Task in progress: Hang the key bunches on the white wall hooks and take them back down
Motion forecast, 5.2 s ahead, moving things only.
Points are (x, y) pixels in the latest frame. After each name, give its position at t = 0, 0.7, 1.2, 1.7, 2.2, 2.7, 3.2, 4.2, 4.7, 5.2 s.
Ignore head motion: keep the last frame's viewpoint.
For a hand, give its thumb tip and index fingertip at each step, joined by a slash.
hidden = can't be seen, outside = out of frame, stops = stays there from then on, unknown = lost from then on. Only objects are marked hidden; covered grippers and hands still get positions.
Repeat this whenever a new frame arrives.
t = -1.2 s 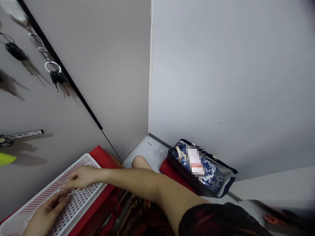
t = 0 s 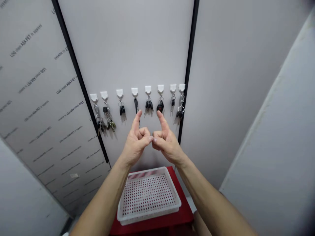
key bunch with silver clip and shiny charm: (99, 121) (99, 121) (98, 110) (116, 147) (136, 188) (128, 199) stops
key bunch with round green-gold charm: (109, 119) (109, 119) (108, 118) (122, 152) (141, 199) (140, 196) stops
black-headed keys on a small ring: (122, 110) (122, 110) (122, 110) (122, 110) (122, 110) (121, 109) (113, 99) (135, 181) stops
key bunch with black strap and neon yellow tag: (137, 109) (137, 109) (137, 109) (137, 109) (137, 109) (137, 109) (137, 109) (136, 132) (132, 122) (122, 113)
bunch of several black-headed keys: (149, 105) (149, 105) (149, 105) (149, 105) (149, 105) (149, 105) (149, 105) (149, 105) (149, 105) (147, 89)
key bunch with rounded black fob: (160, 107) (160, 107) (160, 107) (160, 107) (160, 107) (160, 107) (160, 107) (157, 97) (157, 179) (157, 179)
small key bunch with slim black head: (173, 103) (173, 103) (173, 103) (173, 103) (173, 103) (174, 99) (158, 129) (159, 189) stops
black keys on a silver carabiner: (181, 111) (181, 111) (177, 110) (174, 121) (161, 190) (150, 197) stops
left hand: (154, 137)/(141, 112) (129, 133)/(119, 118) (108, 117)/(106, 117) unknown
right hand: (152, 139)/(158, 114) (166, 126)/(167, 113) (178, 106)/(179, 105) (172, 114)/(171, 117) (160, 177)/(156, 180) (173, 99)/(174, 95) (160, 131)/(153, 131) (158, 94)/(156, 96) (149, 122)/(147, 122) (149, 90)/(148, 90)

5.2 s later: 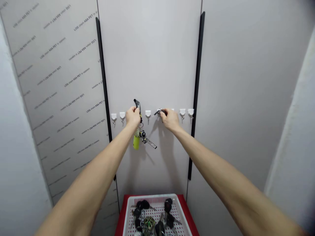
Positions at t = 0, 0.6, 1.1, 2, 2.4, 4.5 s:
key bunch with black strap and neon yellow tag: (139, 134) (138, 170) (147, 214) (151, 230) stops
bunch of several black-headed keys: (159, 113) (154, 123) (164, 207) (164, 221) stops
left hand: (139, 111)/(141, 114) (141, 139)/(141, 142) (147, 185)/(148, 188) (152, 135)/(158, 154) (156, 153)/(160, 172) (173, 165)/(174, 160)
right hand: (161, 114)/(160, 114) (158, 121)/(155, 119) (164, 199)/(161, 198) (178, 135)/(177, 154) (171, 154)/(173, 172) (188, 154)/(185, 151)

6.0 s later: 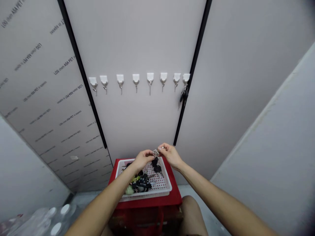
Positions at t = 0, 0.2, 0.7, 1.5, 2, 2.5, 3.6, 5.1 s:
key bunch with black strap and neon yellow tag: (135, 184) (135, 184) (135, 184) (135, 184) (135, 184) (135, 184) (135, 184) (135, 175)
bunch of several black-headed keys: (155, 159) (151, 158) (159, 143) (175, 95) stops
small key bunch with slim black head: (157, 168) (157, 168) (157, 168) (157, 168) (155, 170) (155, 174) (163, 87) (163, 93)
left hand: (155, 158)/(155, 157) (152, 153)/(151, 153) (158, 138)/(158, 138) (159, 124)/(161, 118) (147, 174)/(150, 171) (145, 173)/(148, 170) (162, 93)/(162, 86) (141, 155)/(142, 151)
right hand: (158, 148)/(159, 151) (159, 153)/(160, 156) (162, 137)/(161, 140) (181, 99)/(179, 96) (157, 167)/(156, 168) (157, 170)/(156, 172) (167, 84)/(165, 83) (141, 155)/(139, 150)

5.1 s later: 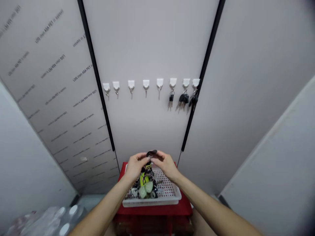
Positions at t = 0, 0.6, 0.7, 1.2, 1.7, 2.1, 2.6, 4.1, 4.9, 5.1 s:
key bunch with black strap and neon yellow tag: (146, 179) (162, 131) (161, 124) (159, 127) (156, 126) stops
black keys on a silver carabiner: hidden (153, 186) (153, 186) (153, 186) (153, 186) (153, 188) (154, 177) (146, 166) (147, 106) (148, 107)
left hand: (151, 159)/(151, 155) (164, 106)/(162, 104) (162, 99)/(160, 97) (159, 106)/(157, 104) (140, 181)/(144, 175) (144, 184)/(147, 178) (150, 188)/(152, 175) (145, 158)/(143, 150) (148, 112)/(148, 102) (145, 115)/(146, 106)
right hand: (151, 160)/(149, 154) (165, 98)/(162, 100) (164, 91)/(162, 94) (162, 96)/(162, 97) (150, 176)/(147, 175) (153, 182)/(151, 180) (154, 172)/(155, 172) (149, 167)/(147, 168) (146, 97)/(148, 93) (146, 97)/(148, 93)

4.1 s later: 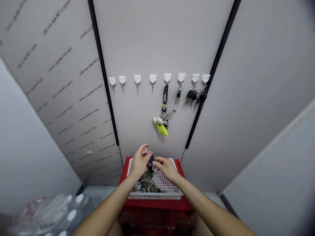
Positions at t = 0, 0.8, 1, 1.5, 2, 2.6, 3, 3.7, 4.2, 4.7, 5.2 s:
black-headed keys on a small ring: (143, 165) (143, 165) (143, 165) (143, 165) (144, 166) (145, 164) (144, 152) (137, 162) (133, 168) (131, 171) (136, 149)
black keys on a silver carabiner: (151, 161) (152, 100) (154, 102) (150, 105) stops
left hand: (150, 153)/(148, 145) (154, 107)/(155, 97) (151, 110)/(152, 101) (139, 167)/(143, 162) (140, 169)/(142, 167) (143, 159)/(142, 157) (140, 149)/(141, 146) (135, 161)/(136, 152) (127, 161)/(129, 159) (129, 169)/(130, 170) (135, 144)/(137, 146)
right hand: (154, 162)/(152, 163) (153, 92)/(155, 88) (152, 91)/(154, 87) (150, 163)/(147, 162) (147, 166)/(147, 169) (146, 161)/(143, 159) (145, 146)/(145, 148) (140, 158)/(135, 156) (133, 171)/(130, 164) (135, 171)/(133, 169) (139, 143)/(137, 144)

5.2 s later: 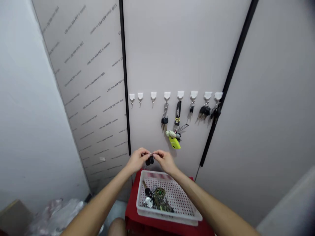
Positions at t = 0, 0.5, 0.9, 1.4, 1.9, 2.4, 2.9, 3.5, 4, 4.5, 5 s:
key bunch with silver clip and shiny charm: (149, 197) (149, 197) (149, 197) (149, 197) (149, 197) (149, 197) (149, 197) (149, 197) (149, 197) (149, 193) (151, 176)
key bunch with round green-gold charm: (160, 197) (160, 197) (160, 197) (161, 196) (164, 191) (163, 174) (160, 173) (141, 124) (140, 116) stops
black-headed keys on a small ring: (150, 160) (153, 106) (153, 110) stops
left hand: (150, 154)/(151, 156) (150, 102)/(151, 103) (147, 130)/(148, 127) (153, 195)/(157, 190) (148, 191)/(155, 188) (166, 179)/(166, 178) (160, 167)/(160, 170) (138, 116)/(139, 115) (137, 122)/(139, 116) (144, 182)/(149, 180) (146, 173)/(149, 173)
right hand: (154, 154)/(151, 155) (155, 101)/(154, 101) (160, 128)/(156, 124) (165, 196)/(159, 188) (171, 180)/(171, 184) (168, 170)/(166, 173) (168, 164)/(164, 161) (143, 113)/(143, 114) (143, 115)/(142, 112) (153, 189)/(149, 186) (155, 173)/(153, 174)

